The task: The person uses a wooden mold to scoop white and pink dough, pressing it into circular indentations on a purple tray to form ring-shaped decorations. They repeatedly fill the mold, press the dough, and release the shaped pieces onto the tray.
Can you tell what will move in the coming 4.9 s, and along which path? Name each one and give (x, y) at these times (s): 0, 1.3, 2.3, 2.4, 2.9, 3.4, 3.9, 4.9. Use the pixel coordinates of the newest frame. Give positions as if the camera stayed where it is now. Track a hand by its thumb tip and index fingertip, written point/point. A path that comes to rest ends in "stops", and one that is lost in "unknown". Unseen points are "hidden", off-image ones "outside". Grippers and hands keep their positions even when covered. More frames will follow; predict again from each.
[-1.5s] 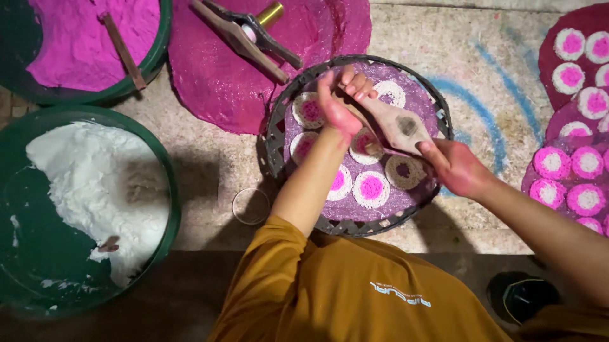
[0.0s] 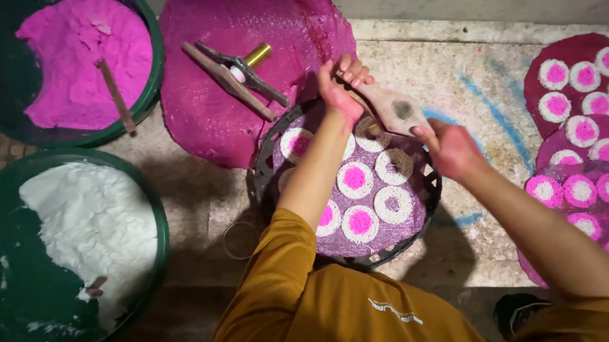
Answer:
light wooden dough press with brass nozzle: (392, 110) outside outside outside outside outside outside (112, 236)
long wooden spatula with pink dough stains: (116, 95) (116, 95) (124, 98) (118, 93) (48, 129) (115, 120) (150, 127) (247, 160)
left hand: (330, 59)/(341, 71) outside outside outside outside outside (10, 233)/outside (100, 223)/(78, 192)
right hand: (413, 130)/(419, 131) outside (102, 109)/(115, 106) (97, 102)/(111, 109) (30, 143)/(10, 135) (73, 149)/(59, 148) (64, 196)/(37, 187) (193, 234)/(175, 209)

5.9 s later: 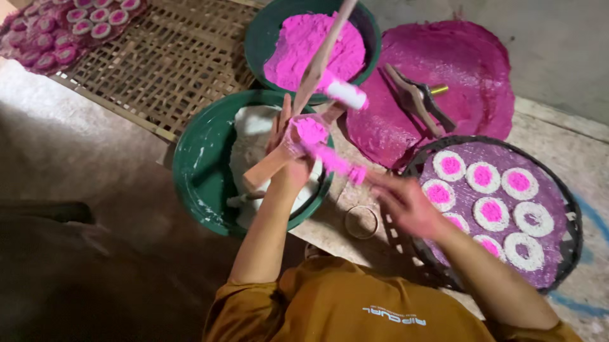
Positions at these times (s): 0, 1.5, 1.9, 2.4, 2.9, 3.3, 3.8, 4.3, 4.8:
light wooden dough press with brass nozzle: (304, 133) (378, 190) (444, 263) (546, 242) outside (517, 226) (504, 221) (495, 217) (537, 233)
long wooden spatula with pink dough stains: (366, 177) (333, 81) stops
round black woven tray: (490, 214) (490, 214) (490, 214) (490, 214) (486, 187) (484, 162) stops
purple liner sheet with white and pink dough rounds: (491, 213) (491, 213) (491, 213) (491, 213) (498, 186) (493, 160) stops
left hand: (323, 133)/(309, 104) (364, 200)/(375, 170) (471, 251)/(476, 236) (501, 213)/(489, 170) (396, 181)/(399, 152) (460, 115)/(487, 110) (451, 131)/(466, 134) (453, 127)/(467, 133) (491, 135)/(508, 138)
right hand: (371, 192)/(358, 169) (450, 126)/(452, 69) (510, 260)/(521, 249) (608, 306)/(569, 269) outside (603, 241)/(515, 241) (552, 222)/(529, 257) (533, 223)/(526, 253) (588, 237)/(569, 267)

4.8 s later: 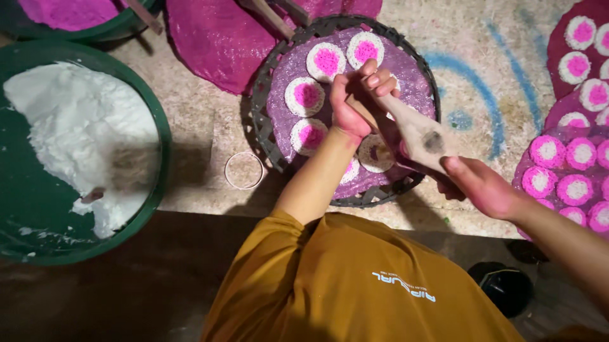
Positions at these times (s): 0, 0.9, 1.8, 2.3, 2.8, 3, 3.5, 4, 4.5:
light wooden dough press with brass nozzle: (419, 141) (478, 42) (437, 63) stops
round black woven tray: (347, 111) (352, 117) (341, 131) (348, 135) (362, 136) (381, 132) (390, 132) (388, 143) (388, 143)
purple liner sheet with white and pink dough rounds: (350, 112) (354, 122) (344, 131) (353, 132) (370, 137) (389, 134) (394, 135) (465, 141) (605, 89)
left hand: (348, 72)/(366, 74) (268, 97)/(274, 85) (278, 134)/(269, 130) (285, 138)/(287, 117) (293, 133)/(299, 109) (309, 131)/(315, 107) (316, 134)/(322, 109) (383, 128)/(393, 90) (548, 61)/(575, 33)
right hand: (450, 159)/(439, 184) (490, 85)/(483, 92) (414, 99)/(423, 96) (412, 98)/(419, 97) (428, 108)/(429, 101) (442, 110)/(442, 101) (446, 94)/(447, 87) (505, 101)/(505, 94) outside

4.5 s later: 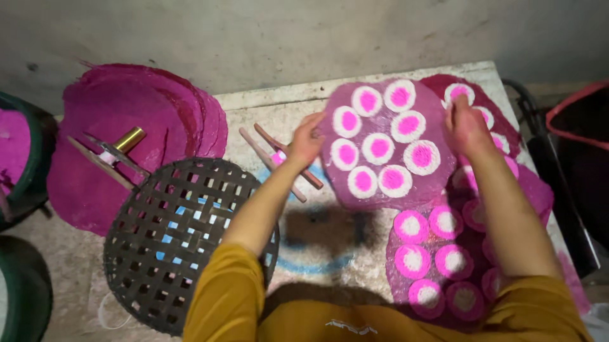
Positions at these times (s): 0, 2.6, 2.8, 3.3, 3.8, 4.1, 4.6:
light wooden dough press with brass nozzle: (278, 159) (353, 203) (354, 201) (340, 194) (344, 201) (339, 198) (344, 200)
purple liner sheet with white and pink dough rounds: (383, 146) (289, 190) stops
round pink liner sheet: (124, 157) (139, 116) (186, 163) (222, 225) (205, 233) (195, 230) (188, 247)
thin white ring mold: (115, 312) (115, 312) (115, 312) (115, 312) (115, 312) (115, 312) (120, 296)
left hand: (323, 138)/(327, 113) outside (55, 240)/(71, 218) (117, 238)/(109, 235) (177, 301)/(180, 284) (171, 304)/(179, 277) (103, 313)/(86, 305)
right hand: (449, 109)/(456, 107) (318, 271)/(331, 252) (319, 264)/(332, 248) (304, 260)/(313, 243) (307, 267)/(316, 247) (301, 267)/(309, 247) (299, 265)/(308, 242)

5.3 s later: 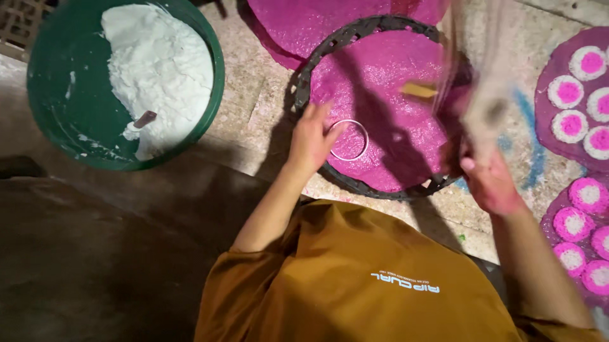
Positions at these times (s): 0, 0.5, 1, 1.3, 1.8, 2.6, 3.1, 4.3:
light wooden dough press with brass nozzle: (481, 106) (373, 121) (358, 121) (357, 112) (369, 123) (512, 135) (513, 139) (466, 230)
thin white ring mold: (347, 140) (336, 140) (336, 140) (336, 140) (336, 140) (346, 140) (345, 138) (333, 101)
left hand: (347, 120)/(335, 99) (273, 70)/(297, 78) (272, 80)/(291, 89) (270, 64)/(289, 76) (286, 76)/(307, 85) (351, 161)/(348, 111) (351, 160)/(348, 112) (446, 256)/(474, 206)
right hand: (472, 163)/(451, 132) (406, 129)/(414, 169) (379, 132)/(399, 156) (378, 128)/(395, 137) (401, 136)/(412, 156) (528, 185)/(480, 179) (529, 188)/(481, 173) (495, 236)/(514, 199)

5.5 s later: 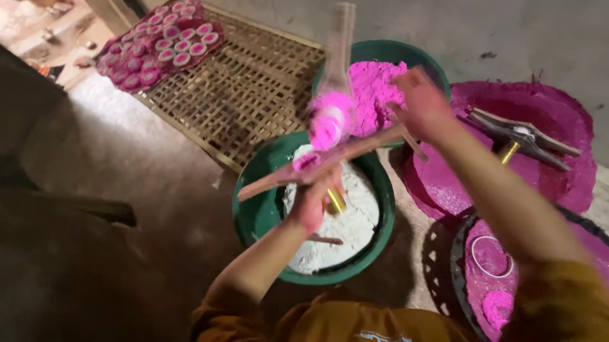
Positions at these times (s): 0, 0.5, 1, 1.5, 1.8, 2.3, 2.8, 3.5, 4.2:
light wooden dough press with brass nozzle: (319, 157) (297, 94) (306, 92) (280, 109) (334, 158) (296, 172) (307, 171) (339, 197) (321, 204)
long wooden spatula with pink dough stains: (406, 131) (396, 76) (374, 89) (407, 117) (437, 144) (436, 197) (380, 194) (416, 200) (446, 195)
left hand: (333, 174)/(339, 174) (313, 105)/(309, 103) (322, 100)/(317, 98) (300, 114)/(285, 98) (337, 152)/(333, 125) (317, 189)/(310, 172) (321, 169)/(295, 136) (361, 213)/(355, 175) (342, 215)/(340, 191)
right hand: (397, 107)/(401, 84) (396, 81)/(398, 83) (370, 89)/(369, 86) (399, 119)/(390, 118) (419, 153)/(403, 147) (415, 210)/(399, 192) (379, 219)/(368, 193) (385, 217)/(373, 208) (399, 208)/(379, 192)

